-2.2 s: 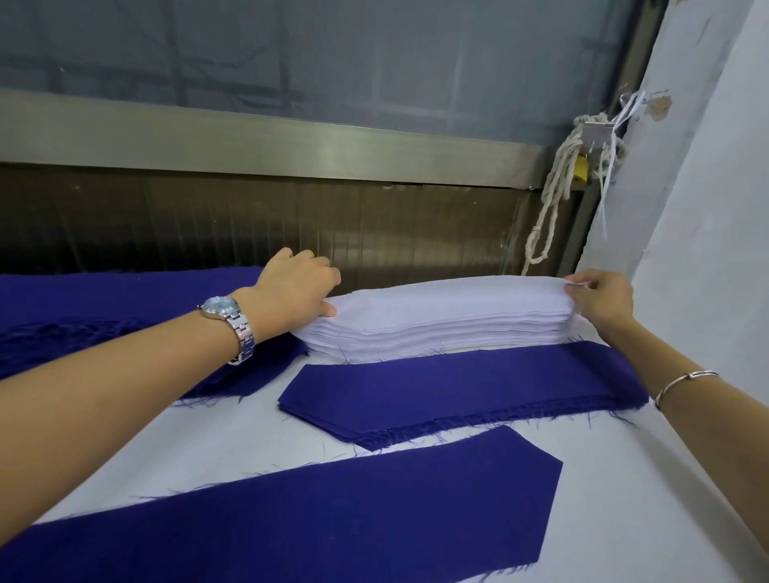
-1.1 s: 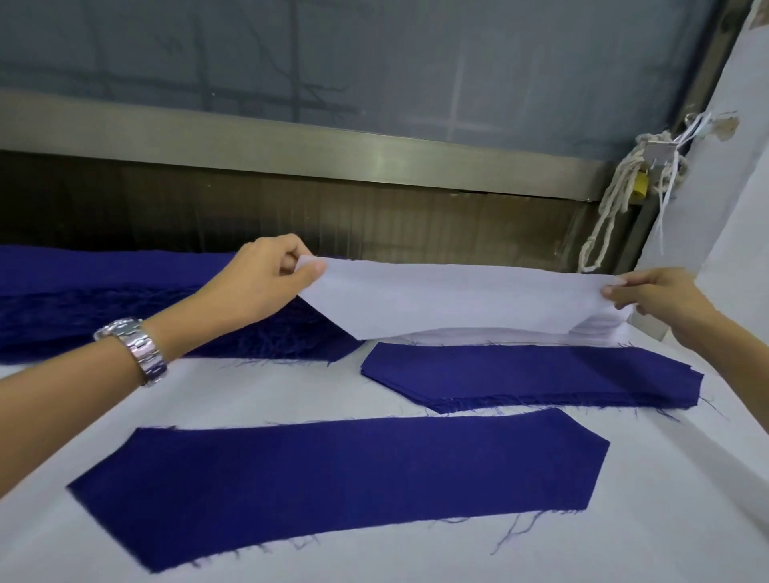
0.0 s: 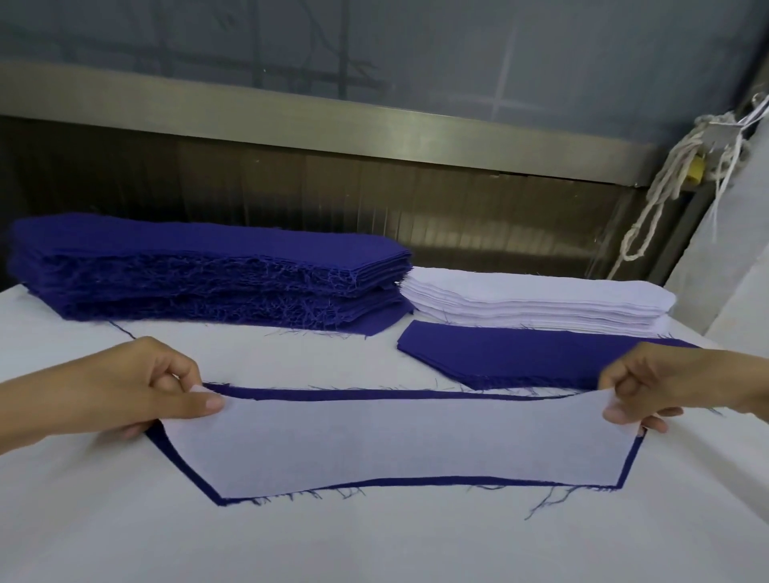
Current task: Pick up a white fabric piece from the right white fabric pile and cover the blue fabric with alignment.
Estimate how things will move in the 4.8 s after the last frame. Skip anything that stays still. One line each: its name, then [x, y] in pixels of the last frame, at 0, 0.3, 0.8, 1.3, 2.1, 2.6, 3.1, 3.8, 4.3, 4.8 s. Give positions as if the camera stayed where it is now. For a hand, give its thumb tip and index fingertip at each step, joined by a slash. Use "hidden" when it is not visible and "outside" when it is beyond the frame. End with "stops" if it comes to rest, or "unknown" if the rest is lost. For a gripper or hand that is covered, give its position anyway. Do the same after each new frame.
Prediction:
white fabric piece: [535, 290] [535, 290] [535, 290] [535, 290] [535, 290] [535, 290] [540, 290] [532, 290] [533, 286] [538, 273]
left hand: [223, 407]/[175, 420] [226, 398]/[191, 420] [226, 394]/[197, 412] [207, 393]/[159, 412] [225, 311]/[202, 341] [447, 290]/[446, 282] [427, 270]/[442, 267] [442, 270]/[439, 271] [441, 272]/[441, 249] [451, 233]/[444, 231]
right hand: [602, 419]/[614, 421] [598, 418]/[612, 419] [603, 416]/[623, 415] [604, 414]/[619, 414] [605, 395]/[639, 408] [657, 296]/[654, 302] [659, 283]/[664, 292] [667, 289]/[664, 276] [665, 290]/[668, 289] [685, 271]/[682, 283]

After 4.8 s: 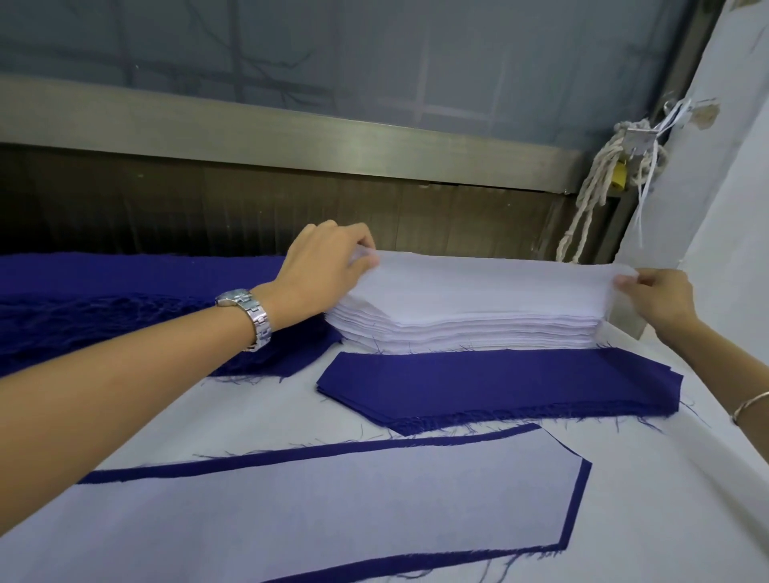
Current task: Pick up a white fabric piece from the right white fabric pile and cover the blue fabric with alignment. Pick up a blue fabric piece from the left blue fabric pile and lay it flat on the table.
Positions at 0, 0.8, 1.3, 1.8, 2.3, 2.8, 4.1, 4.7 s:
white fabric piece: [475, 288] [387, 336] [314, 490] [316, 507] [312, 509] [309, 510] [320, 515] [320, 515]
left hand: [376, 251]/[370, 249] [185, 288]/[189, 309] [50, 477]/[16, 496] [51, 508]/outside [58, 502]/outside [24, 494]/[8, 486] [135, 259]/[139, 254] [149, 262]/[155, 253]
right hand: [618, 277]/[616, 289] [577, 323]/[587, 337] [552, 438]/[582, 440] [540, 442]/[553, 440] [544, 449]/[557, 441] [546, 451]/[559, 443] [301, 257]/[308, 263] [288, 258]/[296, 258]

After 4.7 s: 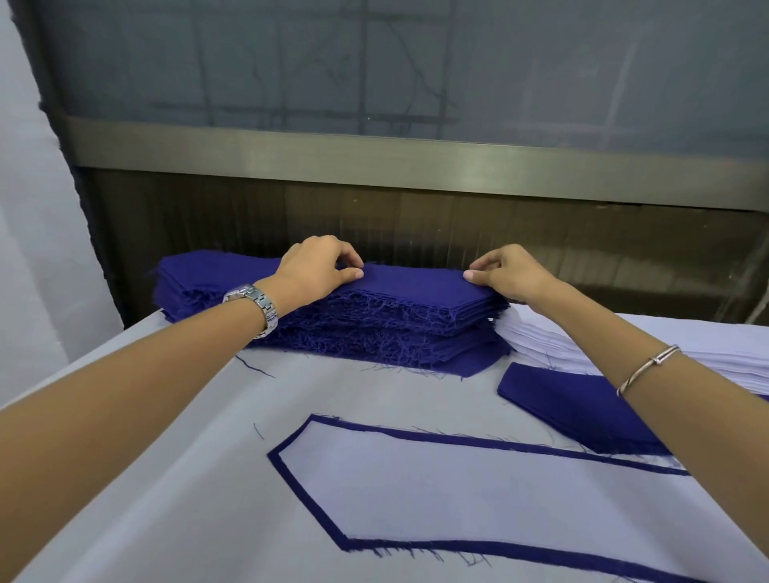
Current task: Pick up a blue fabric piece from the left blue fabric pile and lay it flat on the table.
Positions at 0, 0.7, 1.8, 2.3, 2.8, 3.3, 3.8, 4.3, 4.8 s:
blue fabric piece: [342, 281] [339, 283] [330, 276] [386, 269] [620, 449] [579, 511] [572, 523] [575, 524] [569, 521]
left hand: [360, 269]/[361, 262] [362, 271]/[362, 262] [215, 252]/[216, 242] [209, 223]/[210, 224] [290, 308]/[283, 336] [315, 411]/[294, 435] [316, 423]/[279, 444] [320, 434]/[286, 449] [315, 437]/[275, 435]
right hand: [463, 272]/[466, 272] [475, 265]/[472, 257] [498, 254]/[489, 249] [578, 232]/[577, 224] [724, 353]/[727, 354] outside outside outside outside

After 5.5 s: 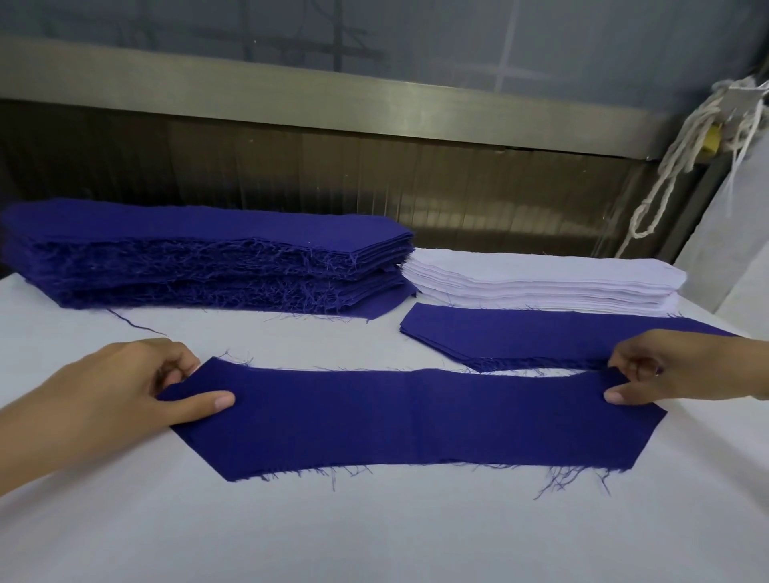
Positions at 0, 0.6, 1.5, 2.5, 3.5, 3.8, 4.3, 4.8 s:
blue fabric piece: [415, 417] [426, 422] [583, 312] [577, 330] [576, 332] [574, 333] [555, 329] [555, 329]
left hand: [221, 401]/[205, 366] [209, 383]/[211, 375] [392, 287]/[378, 307] [421, 307]/[420, 320] [415, 310]/[411, 322] [406, 311]/[390, 319] [315, 211]/[309, 222] [194, 199]/[193, 197]
right hand: [611, 392]/[631, 392] [614, 408]/[601, 400] [704, 301]/[716, 308] [719, 327]/[740, 345] [715, 340]/[737, 354] [717, 335]/[752, 333] [573, 265]/[567, 261] [406, 214]/[404, 221]

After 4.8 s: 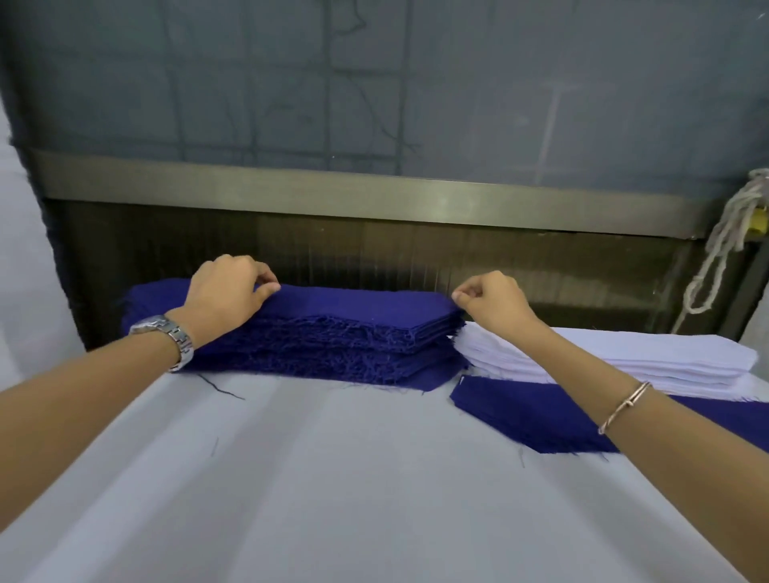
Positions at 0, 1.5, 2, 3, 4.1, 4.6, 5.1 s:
blue fabric piece: [300, 302] [313, 294] [320, 282] [476, 483] [469, 493] [462, 497] [462, 497]
left hand: [277, 281]/[275, 278] [271, 294]/[283, 262] [201, 253]/[200, 245] [303, 429]/[288, 449] [268, 447]/[237, 436] [337, 404]/[315, 400] [478, 322]/[487, 315]
right hand: [457, 292]/[455, 297] [443, 282]/[444, 279] [475, 259]/[477, 255] [666, 465]/[698, 464] [671, 486]/[694, 480] [667, 433]/[712, 447] [709, 330]/[710, 350]

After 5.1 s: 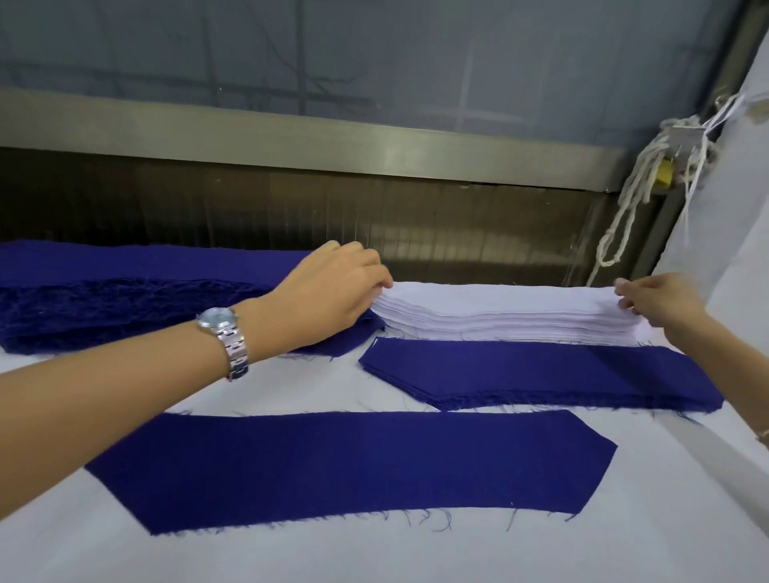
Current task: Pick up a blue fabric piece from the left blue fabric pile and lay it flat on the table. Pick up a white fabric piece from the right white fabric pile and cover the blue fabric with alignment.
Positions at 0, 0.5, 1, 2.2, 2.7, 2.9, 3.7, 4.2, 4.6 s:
white fabric piece: [505, 298] [511, 296] [511, 296] [515, 291] [514, 289] [514, 290] [490, 285] [354, 405] [335, 471]
left hand: [384, 280]/[397, 273] [390, 270]/[397, 276] [405, 281]/[399, 283] [403, 285]/[406, 276] [407, 266]/[406, 272] [409, 264]/[409, 274] [356, 251]/[358, 259] [185, 359]/[192, 374] [154, 439]/[89, 450]
right hand: [614, 282]/[615, 300] [627, 286]/[633, 300] [621, 287]/[629, 301] [642, 289]/[648, 290] [657, 286]/[652, 284] [653, 286]/[660, 283] [667, 282]/[665, 280] [583, 365]/[587, 375] [575, 424]/[583, 423]

